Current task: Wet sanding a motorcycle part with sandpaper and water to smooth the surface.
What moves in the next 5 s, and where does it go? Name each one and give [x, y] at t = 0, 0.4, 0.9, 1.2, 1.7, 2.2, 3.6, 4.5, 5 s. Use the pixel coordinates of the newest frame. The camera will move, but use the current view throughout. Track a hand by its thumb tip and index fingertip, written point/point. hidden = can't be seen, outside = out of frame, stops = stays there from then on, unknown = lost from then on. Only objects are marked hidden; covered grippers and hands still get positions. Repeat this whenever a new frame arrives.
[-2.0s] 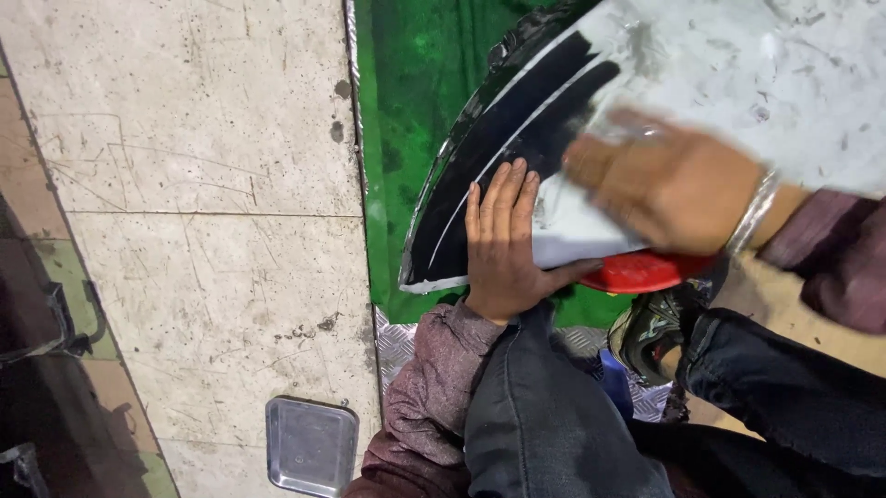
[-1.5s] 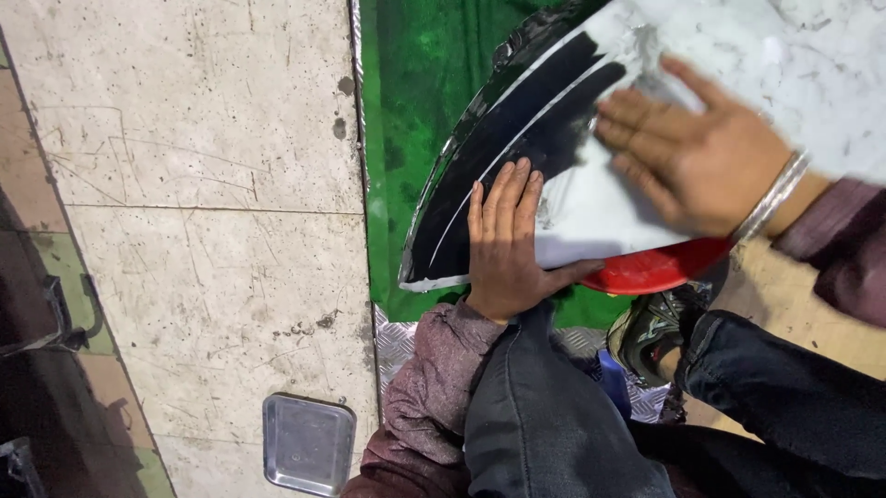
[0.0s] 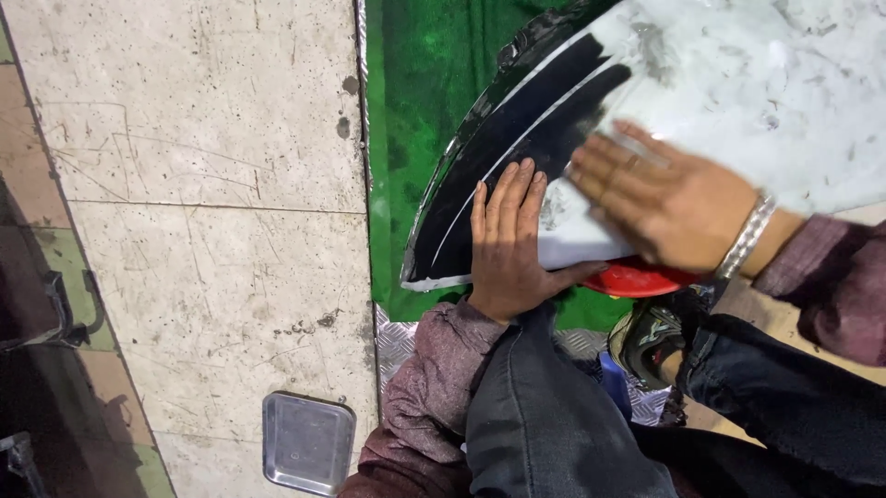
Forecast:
small piece of sandpaper: [584, 160] [580, 164] [605, 120] [588, 155] [602, 132] [575, 205] [584, 177] [595, 157] [608, 125]
right hand: [607, 222]/[566, 183] [611, 226]/[567, 186] [629, 168]/[591, 129] [610, 201]/[587, 193] [612, 184]/[587, 153] [599, 269]/[572, 240] [608, 212]/[597, 226] [614, 202]/[587, 194] [619, 171]/[591, 147]

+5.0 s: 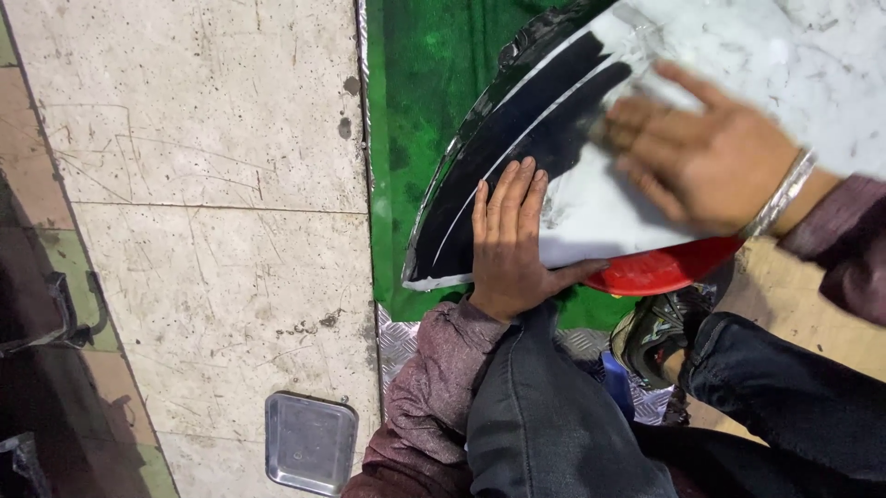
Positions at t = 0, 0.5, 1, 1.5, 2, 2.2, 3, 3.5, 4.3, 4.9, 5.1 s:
small piece of sandpaper: [608, 125] [579, 185] [587, 149] [611, 93] [582, 169] [628, 90] [616, 94] [574, 166] [585, 120] [569, 162] [611, 87]
right hand: [620, 171]/[591, 147] [596, 234]/[561, 210] [616, 191]/[611, 201] [620, 136]/[612, 123] [602, 234]/[575, 199] [628, 150]/[620, 132] [619, 138]/[598, 116] [592, 221]/[564, 194] [603, 161]/[607, 169] [581, 213]/[570, 204] [616, 126]/[607, 122]

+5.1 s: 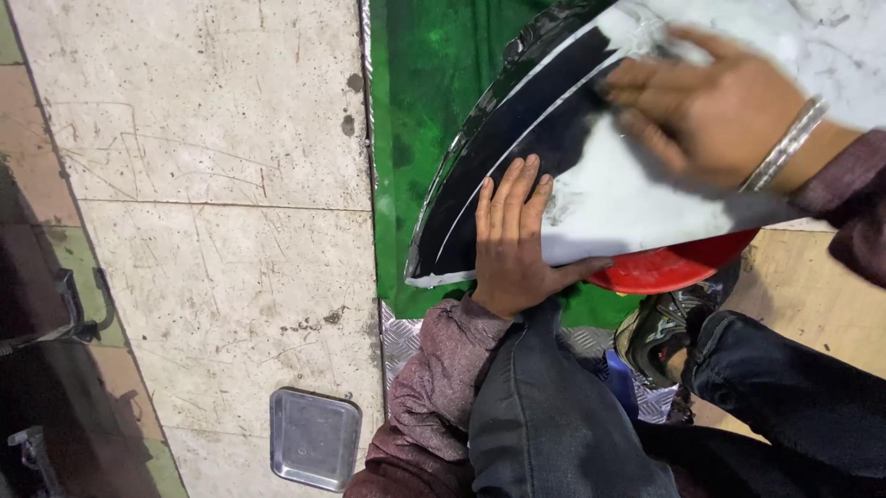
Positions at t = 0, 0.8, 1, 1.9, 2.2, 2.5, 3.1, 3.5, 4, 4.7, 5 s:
small piece of sandpaper: [616, 82] [613, 86] [579, 142] [614, 94] [622, 79] [595, 128] [567, 167] [578, 152] [595, 101] [581, 161] [577, 156]
right hand: [621, 122]/[612, 117] [614, 133]/[610, 128] [599, 184]/[581, 175] [618, 143]/[611, 139] [621, 144]/[623, 134] [616, 168]/[606, 168] [586, 235]/[561, 191] [599, 207]/[579, 188] [596, 158]/[580, 100] [611, 216]/[570, 184] [608, 185]/[570, 163]

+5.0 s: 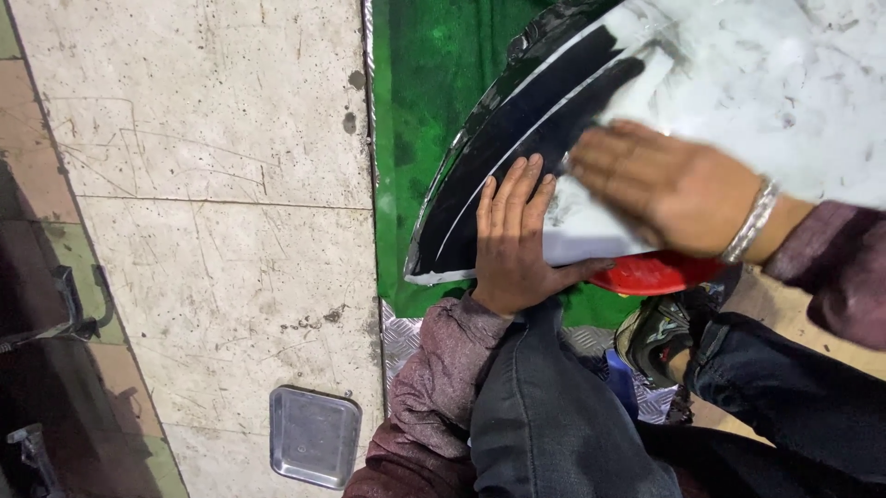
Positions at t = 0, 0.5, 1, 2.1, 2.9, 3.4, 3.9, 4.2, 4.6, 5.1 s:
small piece of sandpaper: [581, 159] [576, 165] [621, 83] [615, 95] [617, 93] [572, 175] [620, 84] [628, 78] [601, 111] [616, 92]
right hand: [611, 189]/[574, 166] [613, 210]/[571, 185] [635, 128]/[610, 104] [627, 135]/[600, 119] [621, 135]/[594, 110] [590, 225]/[562, 196] [626, 126]/[609, 107] [630, 124]/[614, 116] [613, 135]/[616, 154] [629, 130]/[599, 108]

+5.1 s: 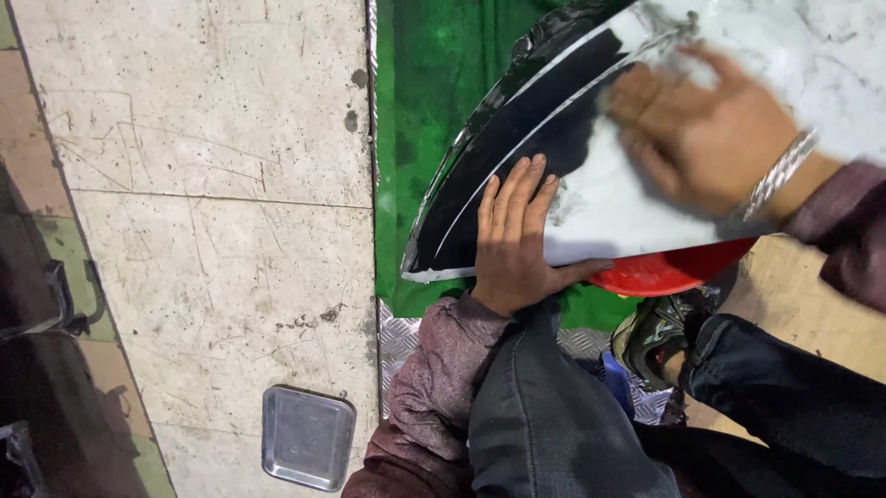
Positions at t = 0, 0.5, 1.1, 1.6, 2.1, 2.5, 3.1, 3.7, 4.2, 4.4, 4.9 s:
white and black motorcycle body panel: [673, 120] [674, 115] [673, 119] [671, 120] [670, 122] [680, 107] [674, 105] [681, 106] [674, 145] [680, 162] [690, 142]
small piece of sandpaper: [619, 94] [575, 173] [647, 63] [705, 68] [631, 281] hidden hidden [670, 32] [618, 124] [671, 91] [674, 103]
left hand: [611, 265]/[554, 180] [610, 266]/[551, 183] [613, 263]/[556, 179] [612, 263]/[554, 180] [616, 266]/[572, 169] [598, 230]/[609, 153] [596, 224]/[605, 156] [604, 231]/[587, 156] [581, 268]/[597, 246] [583, 288]/[606, 266] [635, 286]/[640, 243]
right hand: [631, 132]/[601, 110] [597, 224]/[565, 180] [648, 105]/[632, 72] [717, 87]/[690, 74] [676, 305]/[636, 276] [663, 230]/[636, 210] [643, 279]/[652, 279] [677, 70]/[655, 48] [659, 179]/[602, 140] [692, 157]/[654, 107] [684, 159]/[661, 116]

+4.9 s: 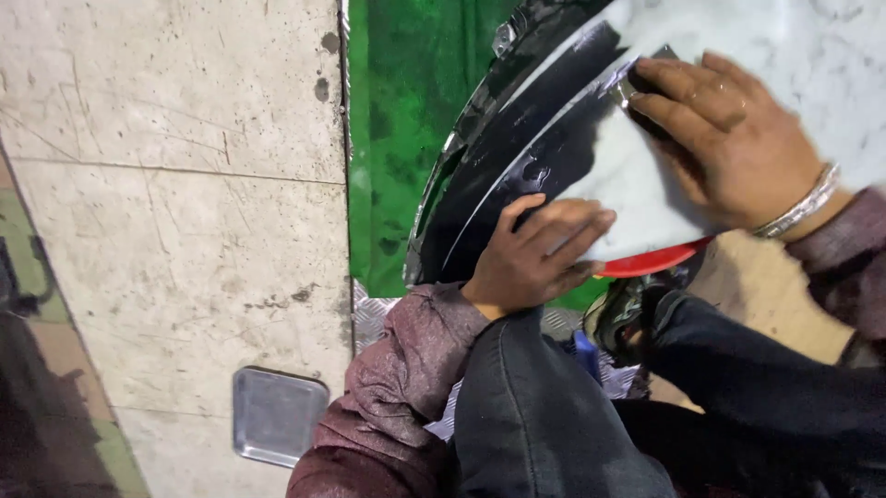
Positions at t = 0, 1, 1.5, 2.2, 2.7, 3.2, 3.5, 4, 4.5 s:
white and black motorcycle body panel: [658, 122] [647, 155] [683, 150] [735, 149] [837, 142] [818, 149] [754, 148] stops
small piece of sandpaper: [644, 80] [605, 87] [649, 56] [664, 100] [675, 131] [801, 114] [711, 143] [714, 102] [656, 154]
left hand: [603, 265]/[609, 222] [595, 278]/[584, 186] [532, 164]/[491, 99] [650, 148]/[633, 25] [621, 267]/[636, 118] [584, 283]/[609, 138] [606, 267]/[632, 126] stops
right hand: [652, 138]/[632, 93] [605, 148]/[589, 96] [642, 116]/[623, 64] [762, 98]/[786, 38] [676, 177]/[669, 128] [758, 169]/[758, 111] [708, 195]/[699, 139] [710, 164]/[693, 119] [686, 210]/[664, 157]

